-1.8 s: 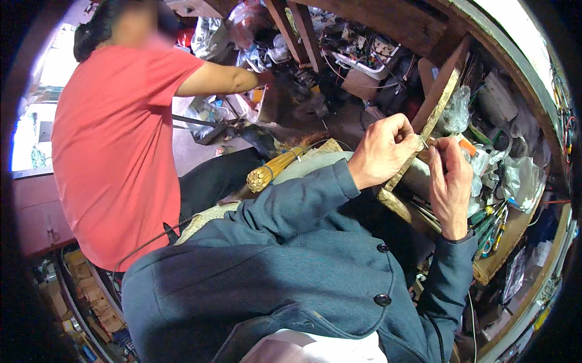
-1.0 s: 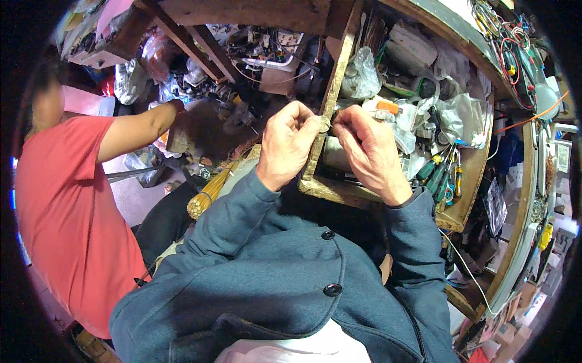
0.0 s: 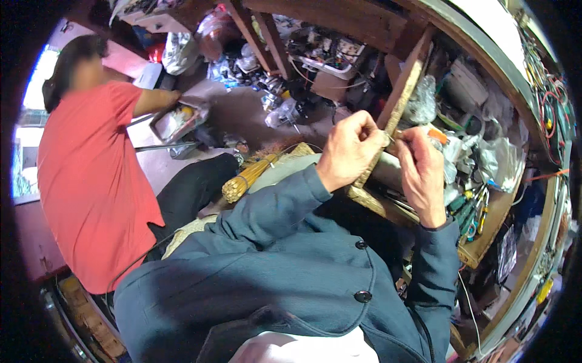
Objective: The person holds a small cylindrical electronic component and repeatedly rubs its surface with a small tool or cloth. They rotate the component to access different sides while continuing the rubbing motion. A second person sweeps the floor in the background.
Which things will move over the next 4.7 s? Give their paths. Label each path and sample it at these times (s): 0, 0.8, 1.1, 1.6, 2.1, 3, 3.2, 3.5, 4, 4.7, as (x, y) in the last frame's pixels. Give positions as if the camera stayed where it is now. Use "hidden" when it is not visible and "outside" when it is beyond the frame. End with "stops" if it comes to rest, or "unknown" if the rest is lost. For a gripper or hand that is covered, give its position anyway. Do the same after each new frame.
small thin scraping blade: (394, 140) (393, 139) (394, 139) (390, 139) (386, 140) (386, 139) (387, 138) (384, 143) (382, 143) (387, 142)

